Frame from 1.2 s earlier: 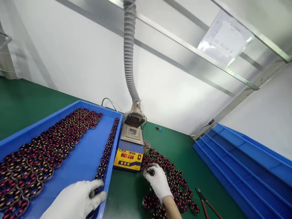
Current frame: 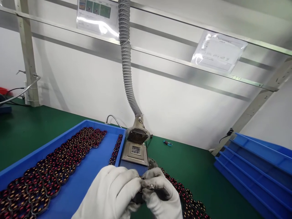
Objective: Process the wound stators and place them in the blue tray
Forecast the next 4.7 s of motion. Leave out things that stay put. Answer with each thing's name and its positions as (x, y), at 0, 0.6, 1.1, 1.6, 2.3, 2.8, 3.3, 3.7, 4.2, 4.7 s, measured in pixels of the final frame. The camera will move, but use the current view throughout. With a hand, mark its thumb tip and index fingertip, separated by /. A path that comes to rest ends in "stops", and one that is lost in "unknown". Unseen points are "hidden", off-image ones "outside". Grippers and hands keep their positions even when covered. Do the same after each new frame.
black stator with copper windings: (138, 196) (137, 182) (132, 182) (132, 188) (122, 189) (130, 190) (129, 188) (130, 191) (134, 180) (133, 187)
left hand: (133, 191)/(140, 180) (134, 186)/(137, 171) (128, 185)/(131, 182) (134, 197)/(141, 179) (115, 175)/(120, 183) (133, 200)/(138, 182) (117, 177)/(122, 173) (109, 186)/(113, 184) (115, 181)/(118, 177) (118, 168)/(119, 168)
right hand: (145, 186)/(144, 190) (138, 183)/(135, 168) (136, 180)/(134, 167) (139, 179)/(131, 172) (128, 185)/(126, 172) (139, 185)/(129, 179) (139, 188)/(129, 175) (140, 196)/(130, 175) (132, 189)/(139, 171) (130, 190)/(133, 189)

